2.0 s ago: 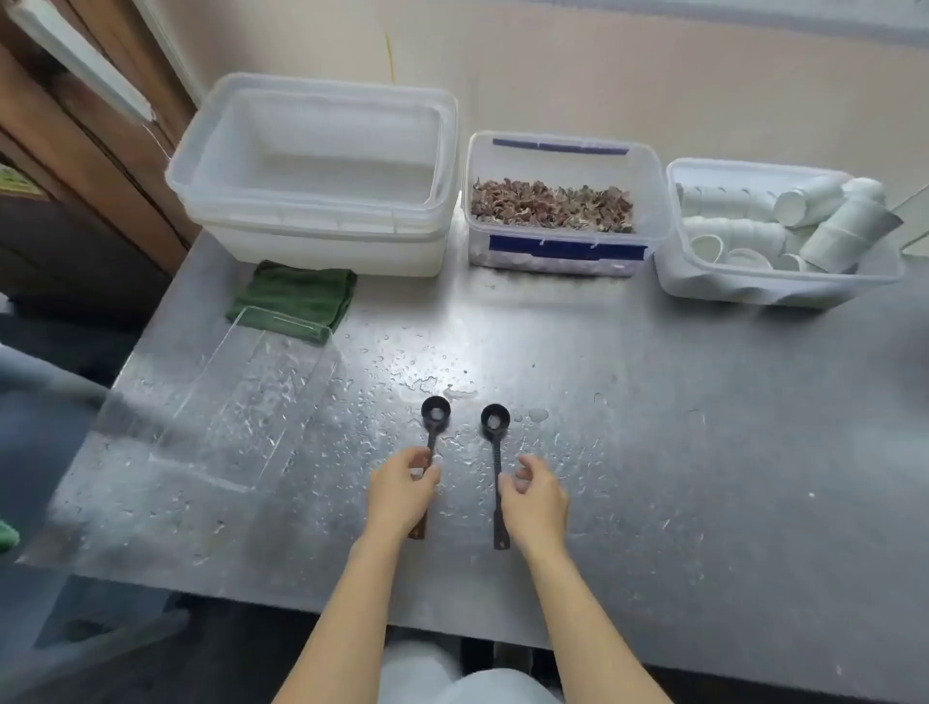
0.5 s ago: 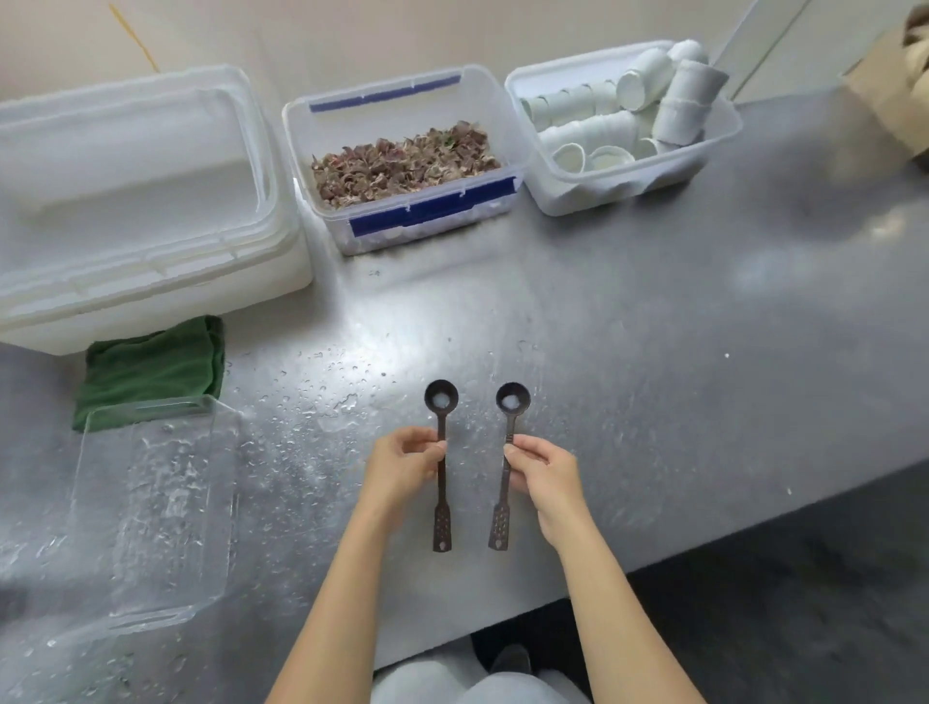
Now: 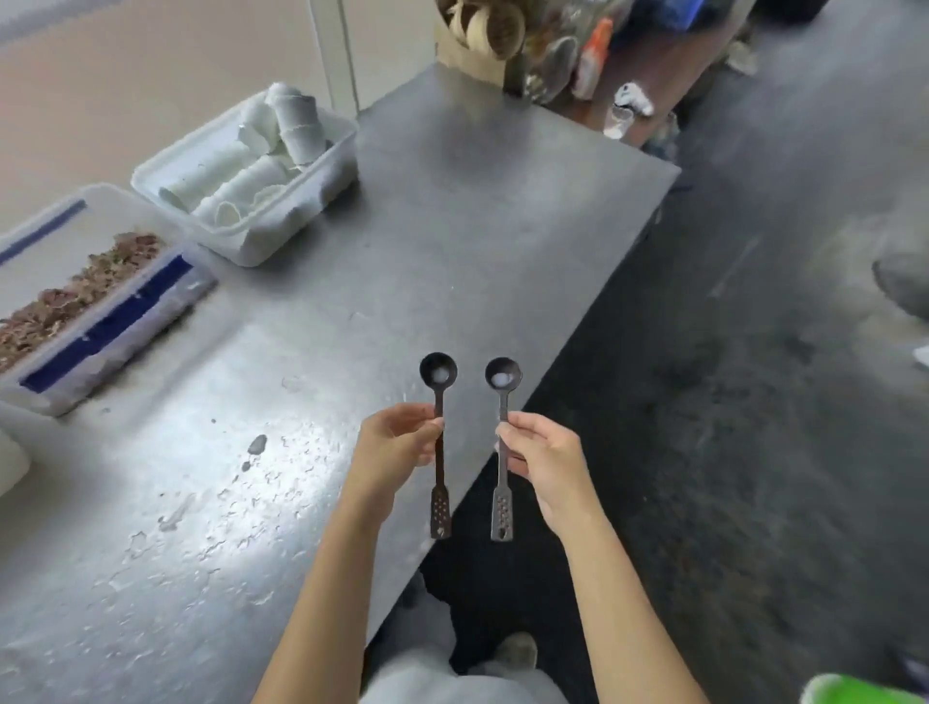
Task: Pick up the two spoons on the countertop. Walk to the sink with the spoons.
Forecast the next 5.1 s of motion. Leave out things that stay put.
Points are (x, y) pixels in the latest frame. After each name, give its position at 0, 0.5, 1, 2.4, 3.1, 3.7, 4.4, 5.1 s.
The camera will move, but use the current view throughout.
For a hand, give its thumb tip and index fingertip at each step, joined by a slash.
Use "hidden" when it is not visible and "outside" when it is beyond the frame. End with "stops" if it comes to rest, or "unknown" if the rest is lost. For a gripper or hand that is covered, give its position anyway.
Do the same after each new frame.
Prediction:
dark brown long-handled measuring spoon: (440, 446) (830, 604) outside outside hidden hidden hidden outside
dark brown long-handled measuring spoon: (502, 449) (926, 684) outside hidden hidden hidden hidden outside
left hand: (442, 422)/(439, 416) (862, 583)/(857, 582) outside unknown
right hand: (501, 425)/(497, 416) (903, 642)/(903, 626) outside unknown

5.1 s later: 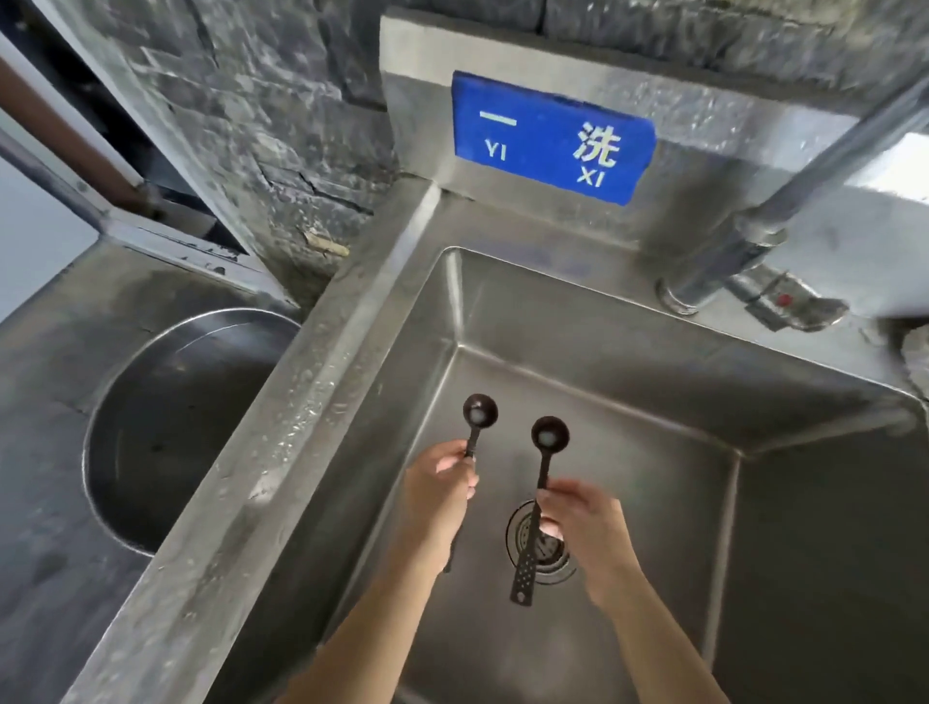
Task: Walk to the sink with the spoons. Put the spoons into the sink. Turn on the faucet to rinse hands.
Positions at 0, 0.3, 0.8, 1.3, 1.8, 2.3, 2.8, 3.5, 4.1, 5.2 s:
dark brown long-handled measuring spoon: (463, 479) (459, 433) (444, 404) (442, 400) stops
dark brown long-handled measuring spoon: (537, 508) (510, 456) (492, 417) (488, 409) (503, 385) stops
left hand: (468, 465)/(477, 455) (468, 423)/(467, 408) (454, 412)/(457, 393) (452, 420)/(451, 392) (468, 405)/(466, 382) (572, 319)/(573, 304) (745, 292)/(747, 207) (737, 306)/(759, 192) stops
right hand: (538, 505)/(531, 497) (518, 450)/(516, 442) (499, 408)/(499, 406) (496, 402)/(497, 402) (517, 410)/(519, 413) (625, 389)/(629, 389) (753, 270)/(775, 283) (796, 314)/(773, 306) (785, 318)/(788, 307) (778, 309)/(766, 291)

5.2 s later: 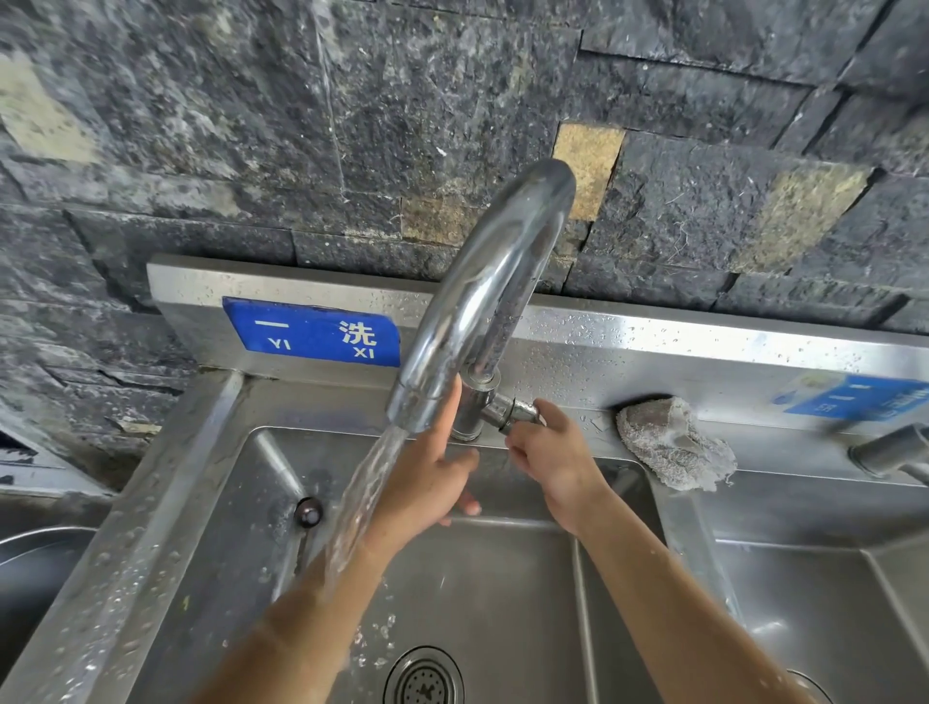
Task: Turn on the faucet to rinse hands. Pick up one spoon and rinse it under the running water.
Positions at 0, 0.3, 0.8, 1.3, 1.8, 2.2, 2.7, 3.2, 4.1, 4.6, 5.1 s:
dark brown long-handled measuring spoon: (344, 542) (344, 542) (344, 542) (344, 566) (342, 575) (331, 561) (327, 550) (376, 547) outside outside outside
left hand: (476, 448)/(460, 365) (446, 500)/(437, 453) (357, 585)/(362, 589) (332, 590)/(345, 585) (301, 588)/(312, 567) (305, 571)/(323, 552) (309, 545)/(336, 519) (368, 501)/(377, 527) (355, 697)/outside outside outside/(335, 695)
right hand: (510, 434)/(506, 418) (499, 464)/(521, 454) (370, 568)/(362, 560) (338, 568)/(351, 560) (340, 564)/(341, 568) (327, 553)/(322, 558) (327, 528)/(319, 533) (377, 518)/(354, 528) outside outside outside

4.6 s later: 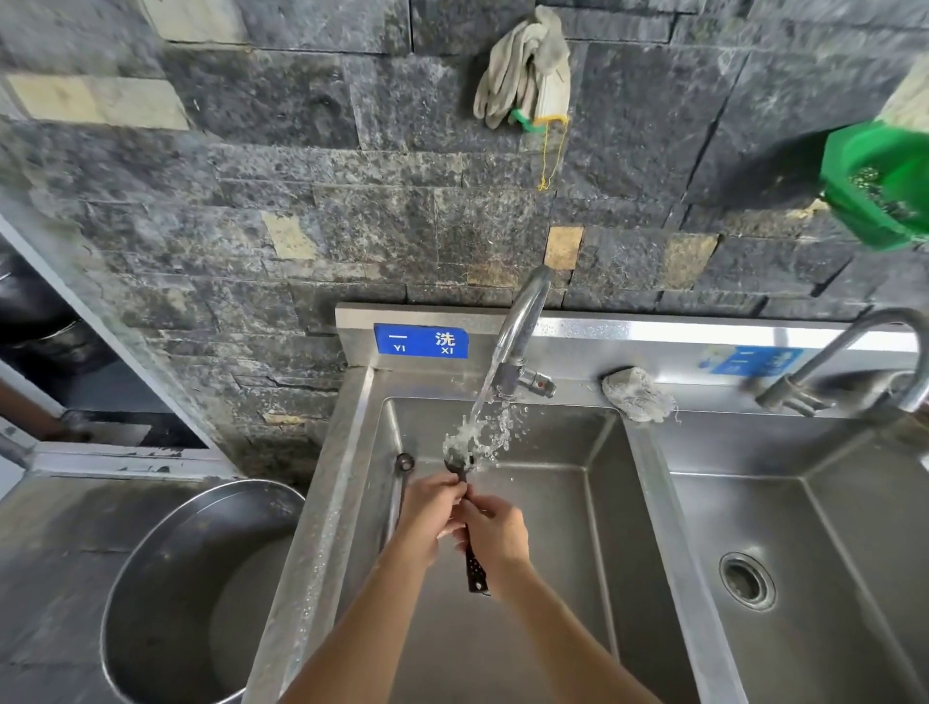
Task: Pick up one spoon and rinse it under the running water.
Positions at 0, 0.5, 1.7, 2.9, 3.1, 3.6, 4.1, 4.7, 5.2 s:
dark brown long-handled measuring spoon: (467, 521) (468, 523) (464, 513) (462, 495) (464, 456) (469, 368) (467, 457) (471, 519) (464, 527)
left hand: (465, 495)/(472, 486) (468, 492)/(470, 481) (465, 484)/(471, 473) (466, 474)/(463, 460) (466, 438)/(461, 420) (473, 346)/(467, 331) (470, 436)/(466, 420) (466, 496)/(468, 481) (465, 509)/(469, 502)
right hand: (463, 509)/(453, 509) (464, 505)/(453, 513) (453, 537)/(469, 525) (468, 564)/(455, 563) (467, 521)/(463, 512) (477, 436)/(471, 425) (472, 519)/(459, 519) (479, 580)/(463, 580) (465, 597)/(465, 589)

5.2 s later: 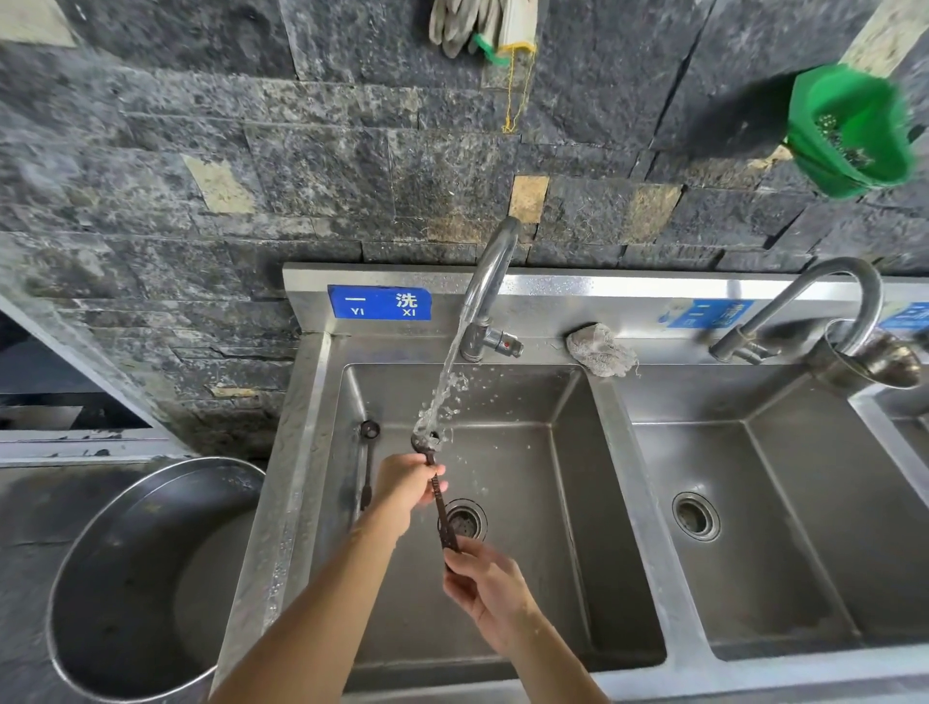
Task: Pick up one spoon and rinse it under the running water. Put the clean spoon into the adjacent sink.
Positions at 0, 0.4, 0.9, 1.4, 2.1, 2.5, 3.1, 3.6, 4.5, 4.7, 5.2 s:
dark brown long-handled measuring spoon: (437, 492) (432, 491) (435, 475) (428, 391) (427, 365) (434, 441) (461, 479) (531, 462) (725, 449) (724, 455) (692, 457)
left hand: (436, 474)/(440, 466) (425, 477)/(437, 467) (430, 456)/(438, 448) (428, 373)/(432, 364) (425, 342)/(430, 332) (434, 419)/(436, 410) (454, 460)/(457, 455) (514, 443)/(523, 434) (716, 433)/(714, 421) (713, 443)/(713, 430) (686, 455)/(706, 444)
right hand: (441, 561)/(441, 552) (432, 563)/(434, 555) (434, 539)/(434, 533) (427, 447)/(429, 441) (437, 410)/(426, 406) (447, 488)/(434, 487) (485, 519)/(469, 523) (549, 511)/(551, 502) (727, 443)/(721, 445) (728, 448)/(719, 448) (693, 455)/(682, 459)

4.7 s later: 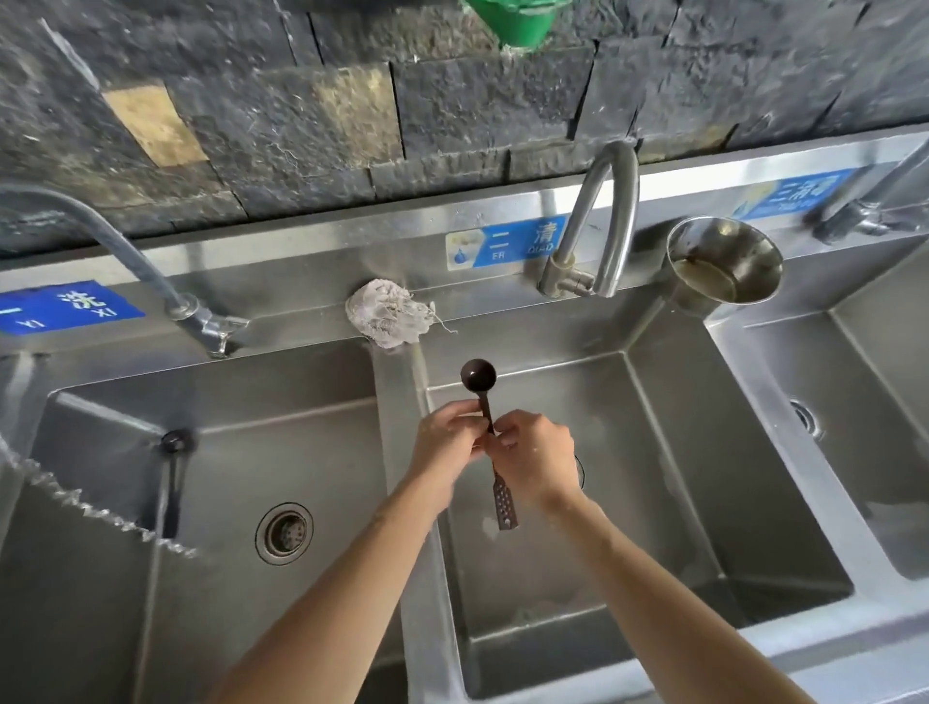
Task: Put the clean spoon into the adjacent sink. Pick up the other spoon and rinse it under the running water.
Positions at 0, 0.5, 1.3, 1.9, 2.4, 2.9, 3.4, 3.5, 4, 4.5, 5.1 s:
dark brown long-handled measuring spoon: (173, 486) (173, 486) (173, 486) (173, 486) (173, 486) (173, 486) (173, 486) (173, 486) (174, 481) (167, 482) (122, 549)
dark brown long-handled measuring spoon: (492, 443) (489, 435) (483, 427) (479, 426) hidden hidden hidden hidden hidden hidden hidden
left hand: (480, 428)/(486, 409) (479, 436)/(498, 419) (479, 426)/(491, 412) (478, 423)/(483, 412) (471, 380)/(476, 362) (252, 422)/(254, 415) (172, 524)/(177, 517) (168, 521)/(176, 518) (157, 515)/(161, 507) (143, 514)/(157, 512) (75, 576)/(80, 561)
right hand: (490, 436)/(488, 434) (493, 431)/(488, 435) (488, 424)/(488, 428) (493, 427)/(490, 433) (473, 393)/(470, 378) (271, 421)/(265, 417) (174, 492)/(162, 503) (175, 490)/(163, 500) (164, 481)/(169, 489) (162, 478)/(157, 493) (108, 546)/(97, 552)

